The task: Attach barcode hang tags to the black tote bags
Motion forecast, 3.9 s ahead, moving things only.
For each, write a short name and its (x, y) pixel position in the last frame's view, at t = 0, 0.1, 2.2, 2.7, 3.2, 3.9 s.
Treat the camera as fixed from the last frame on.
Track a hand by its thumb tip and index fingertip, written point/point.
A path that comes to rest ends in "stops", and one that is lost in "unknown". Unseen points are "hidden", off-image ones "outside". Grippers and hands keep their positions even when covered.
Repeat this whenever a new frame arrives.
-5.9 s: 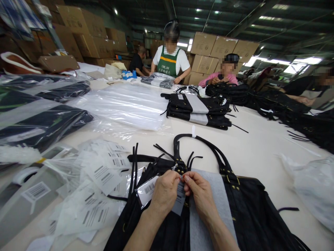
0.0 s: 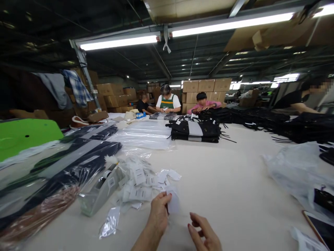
white hang tag in clear sleeve: (173, 200) (177, 205) hidden outside outside outside
right hand: (192, 224)/(191, 216) (188, 219)/(188, 211) unknown

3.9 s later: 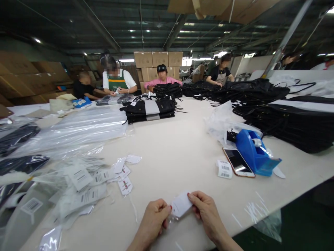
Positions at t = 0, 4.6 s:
left hand: (172, 204)/(169, 215) (204, 218)/(204, 225)
right hand: (188, 194)/(190, 203) (221, 233)/(211, 211)

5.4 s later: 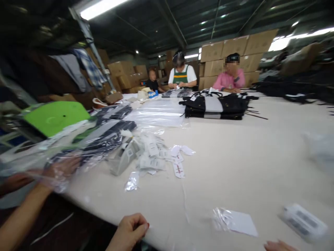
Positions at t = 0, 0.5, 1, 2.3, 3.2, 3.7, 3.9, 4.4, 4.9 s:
single barcode sticker: hidden hidden outside outside (259, 230) (243, 222) (242, 222) (242, 223) hidden
left hand: (149, 222)/(143, 230) outside outside/(180, 232) outside (232, 226)/(235, 230) (230, 225)/(227, 232) (230, 225)/(227, 232) (228, 224)/(233, 229) (227, 226)/(234, 229)

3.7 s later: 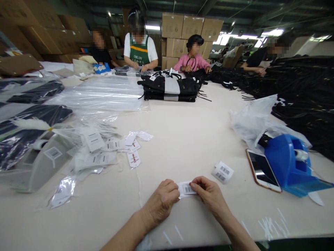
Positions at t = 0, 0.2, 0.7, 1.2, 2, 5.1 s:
white hang tag in clear sleeve: (185, 190) (184, 189) (185, 189) (185, 186) (177, 190) (229, 152)
bunch of white tags with red print: (133, 150) (133, 150) (133, 150) (133, 150) (133, 150) (144, 144)
left hand: (180, 196)/(177, 202) (180, 196)/(178, 202) (178, 195)/(182, 198) (178, 197)/(183, 197) (170, 199)/(170, 188) (149, 144)/(149, 144)
right hand: (192, 183)/(192, 188) (190, 184)/(191, 188) (189, 184)/(190, 189) (186, 202)/(185, 187) (187, 197)/(187, 182) unknown

